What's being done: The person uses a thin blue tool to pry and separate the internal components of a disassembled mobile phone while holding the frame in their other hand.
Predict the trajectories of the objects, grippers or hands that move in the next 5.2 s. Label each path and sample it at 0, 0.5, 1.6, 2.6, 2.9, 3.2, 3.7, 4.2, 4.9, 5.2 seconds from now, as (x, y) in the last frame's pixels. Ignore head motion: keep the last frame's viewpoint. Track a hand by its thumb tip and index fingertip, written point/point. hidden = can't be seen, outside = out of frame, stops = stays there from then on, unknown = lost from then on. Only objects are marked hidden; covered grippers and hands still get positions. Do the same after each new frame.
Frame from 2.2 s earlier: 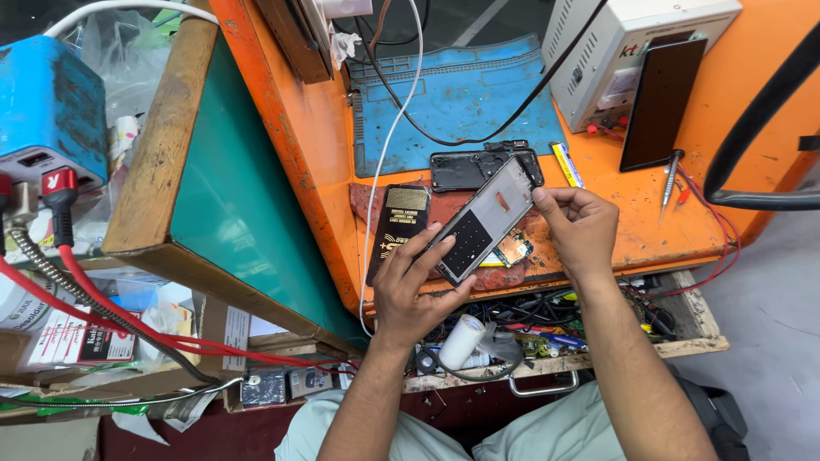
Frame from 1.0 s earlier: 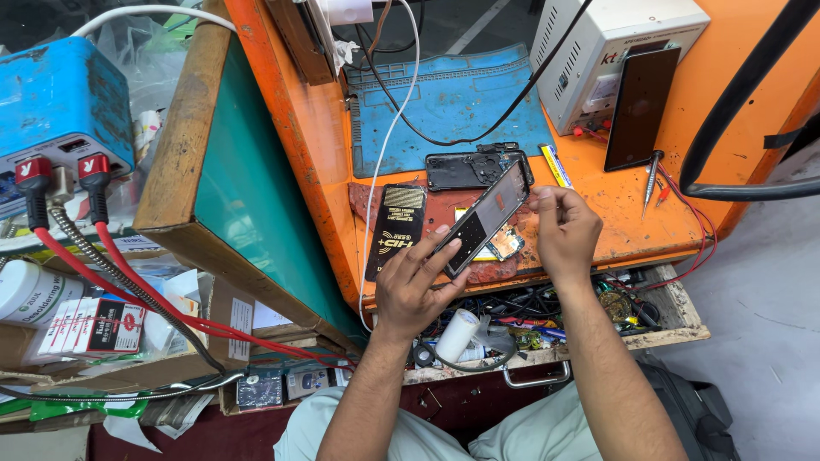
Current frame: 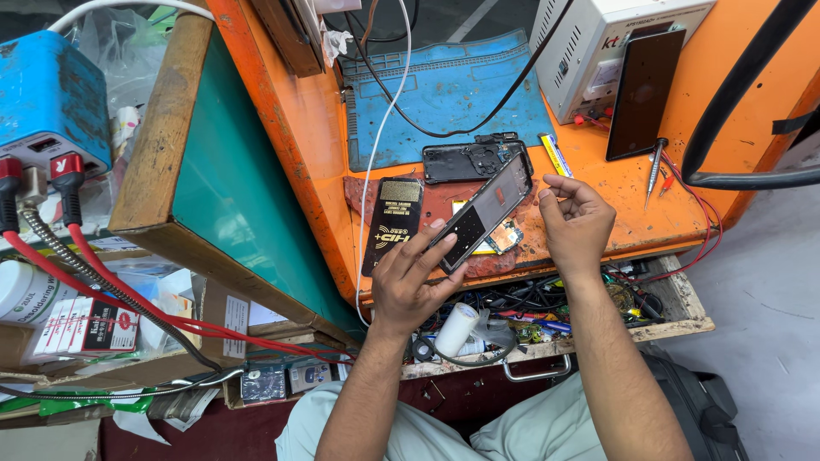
grey phone frame: (483, 213) (481, 212) (493, 222) (469, 205) (465, 205) (467, 204) (476, 218) (475, 229) (443, 212) (444, 215)
wooden drawer full of cables: (542, 320) (542, 320) (542, 320) (542, 320) (542, 320) (542, 320) (542, 320) (542, 320) (525, 321) (525, 324)
left hand: (466, 265)/(453, 237) (466, 268)/(446, 235) (468, 270)/(465, 246) (454, 263)/(427, 224) (451, 264)/(421, 222) (450, 264)/(417, 217) (450, 274)/(380, 200) (463, 276)/(434, 216) (418, 235)/(399, 218) (418, 234)/(400, 215)
right hand: (545, 194)/(548, 180) (554, 205)/(559, 191) (537, 201)/(539, 208) (538, 234)/(535, 245) (531, 263)/(537, 268) (530, 268)/(551, 269) (550, 214)/(546, 232) (537, 223)/(532, 223) (521, 379)/(523, 377) (502, 380)/(512, 368)

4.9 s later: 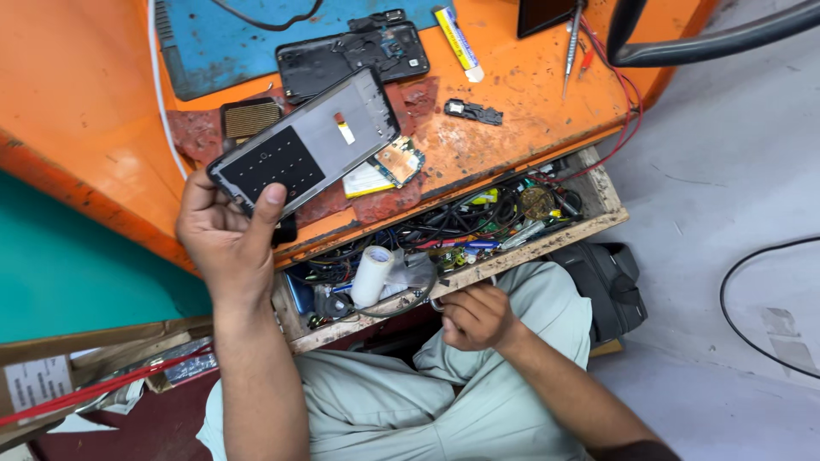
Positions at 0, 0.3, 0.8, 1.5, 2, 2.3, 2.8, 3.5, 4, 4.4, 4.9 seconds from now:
grey phone frame: (305, 145) (309, 149) (301, 151) (299, 159) (304, 164) (310, 168) (303, 162) (301, 166) (305, 168) stops
wooden drawer full of cables: (446, 248) (446, 252) (460, 281) (465, 293) (446, 304) stops
left hand: (276, 186)/(242, 167) (275, 185)/(243, 161) (265, 185)/(233, 164) (244, 191)/(231, 169) (248, 193)/(234, 169) (255, 194)/(242, 170) (250, 194)/(235, 177) (248, 197)/(232, 180) (253, 195)/(235, 176) stops
right hand: (449, 310)/(450, 307) (430, 315)/(439, 300) (464, 381)/(466, 359) (476, 426)/(488, 397) (504, 316)/(451, 310) (490, 254)/(464, 247) (497, 270)/(462, 257) (521, 321)/(499, 314) (515, 312)/(511, 309) (527, 332)/(519, 322) (538, 353)/(509, 352)

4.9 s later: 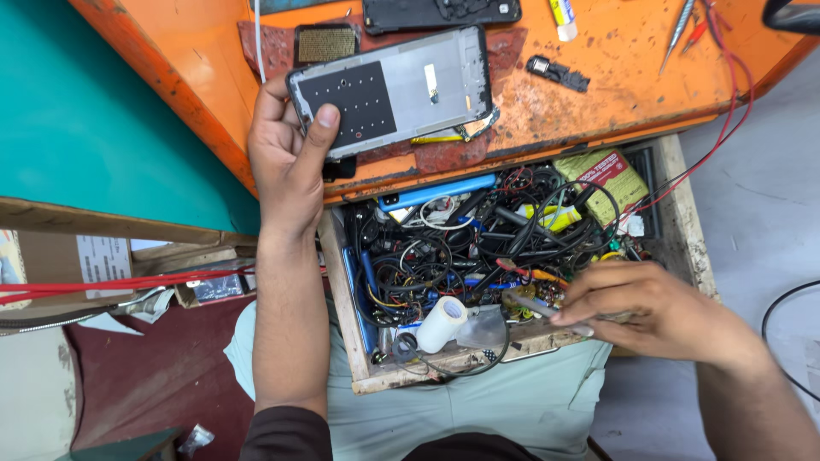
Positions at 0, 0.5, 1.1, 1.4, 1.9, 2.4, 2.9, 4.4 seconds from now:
grey phone frame: (391, 91) (399, 91) (406, 110) (407, 110) (409, 112) (404, 112) (383, 90) (478, 122)
metal tweezers: (564, 315) (543, 318) (549, 303) (570, 301) (579, 317) (611, 317) (562, 100) (570, 156)
left hand: (332, 111)/(314, 81) (341, 107)/(321, 74) (343, 118)/(312, 73) (341, 123)/(312, 77) (343, 122)/(309, 70) (341, 122)/(308, 75) (313, 119)/(277, 79) (458, 203)/(413, 124)
right hand: (587, 328)/(558, 321) (519, 334)/(506, 304) (525, 319)/(536, 307) (536, 319)/(540, 294) (560, 317)/(541, 298) (607, 299)/(559, 308) (479, 134)/(530, 91) (540, 157)/(551, 137)

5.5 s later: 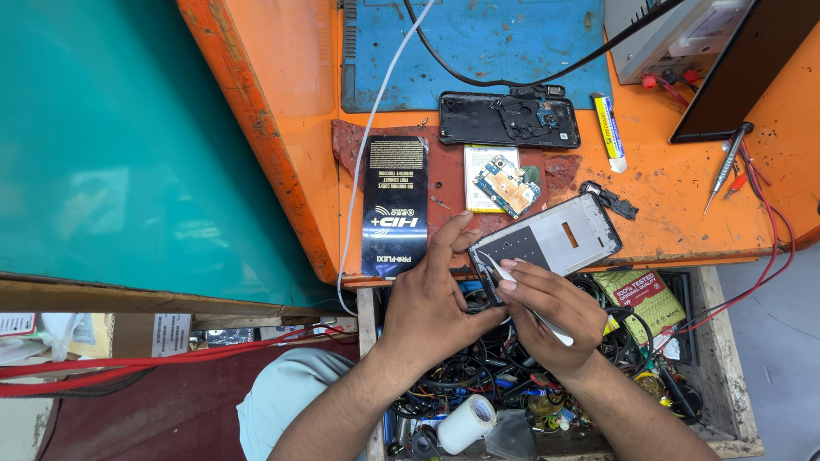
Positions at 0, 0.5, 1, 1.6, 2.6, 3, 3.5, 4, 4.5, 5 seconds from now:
metal tweezers: (525, 298) (515, 299) (515, 299) (510, 284) (538, 266) (543, 269) (560, 274) (551, 267) (560, 272) (577, 254)
left hand: (506, 314)/(463, 214) (502, 310)/(462, 214) (503, 310)/(461, 211) (505, 303)/(457, 213) (506, 307)/(461, 219) (507, 308)/(462, 218) (509, 314)/(463, 215) (508, 313)/(488, 229) stops
right hand: (500, 288)/(506, 280) (498, 293)/(493, 281) (509, 296)/(493, 282) (498, 275)/(489, 263) (524, 253)/(521, 243) (525, 252)/(526, 243) (536, 255)/(538, 247) (533, 254)/(536, 245) (539, 252)/(539, 239) (558, 238)/(560, 227)

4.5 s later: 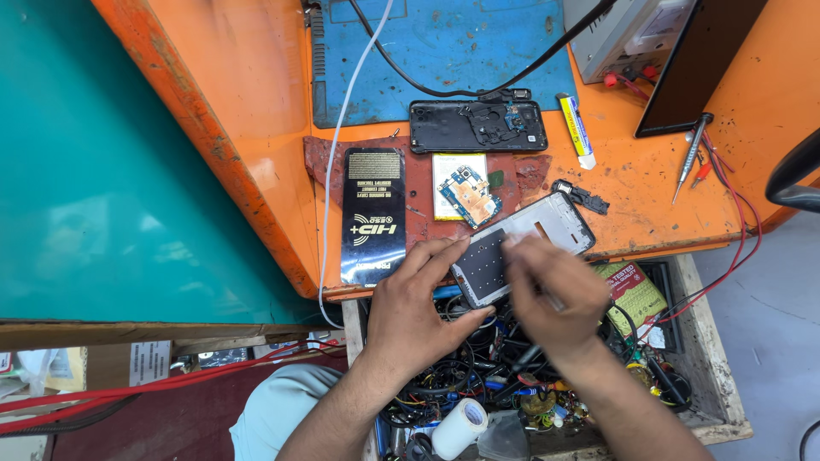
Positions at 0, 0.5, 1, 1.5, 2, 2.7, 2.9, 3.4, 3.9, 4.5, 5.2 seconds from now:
grey phone frame: (523, 248) (522, 247) (518, 246) (518, 246) (517, 246) (516, 243) (518, 242) (520, 244) (528, 230) (486, 226) (476, 313)
metal tweezers: (536, 271) (551, 252) (559, 244) (585, 227) (588, 226) (587, 222) (591, 223) (699, 233) (671, 211) (654, 192) (653, 196)
left hand: (486, 316)/(465, 241) (489, 316)/(465, 240) (487, 312)/(461, 240) (486, 312)/(461, 239) (485, 312)/(461, 240) (484, 310)/(462, 237) (486, 308)/(459, 233) (486, 308)/(460, 235) (479, 297)/(449, 221) (430, 306)/(400, 223) (448, 274)/(446, 264)
right hand: (514, 253)/(512, 240) (531, 238)/(531, 227) (545, 227)/(545, 215) (572, 209)/(573, 199) (573, 208)/(572, 199) (572, 205)/(571, 198) (579, 208)/(577, 204) (675, 209)/(694, 209) (646, 203)/(658, 211) (636, 215)/(658, 196) (481, 330)/(471, 303)

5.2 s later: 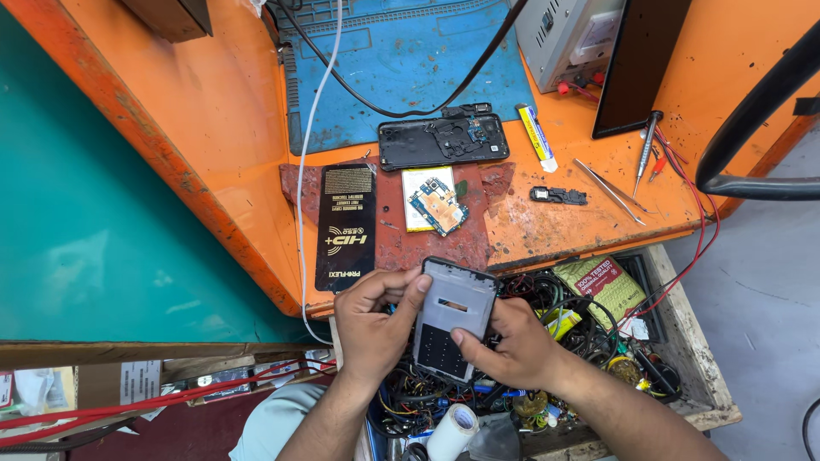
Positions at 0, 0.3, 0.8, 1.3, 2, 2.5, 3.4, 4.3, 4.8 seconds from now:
left hand: (423, 284)/(421, 275) (418, 279)/(418, 285) (428, 282)/(412, 286) (420, 280)/(415, 271) (424, 283)/(414, 287) (425, 285)/(413, 289) (425, 288)/(415, 283) (418, 289)/(407, 290) (410, 292)/(403, 298)
right hand: (460, 336)/(449, 311) (457, 343)/(445, 310) (459, 345)/(473, 340) (471, 328)/(466, 313) (465, 336)/(490, 339) (463, 343)/(483, 343) (473, 333)/(464, 322) (443, 348)/(452, 323) (462, 336)/(468, 328)

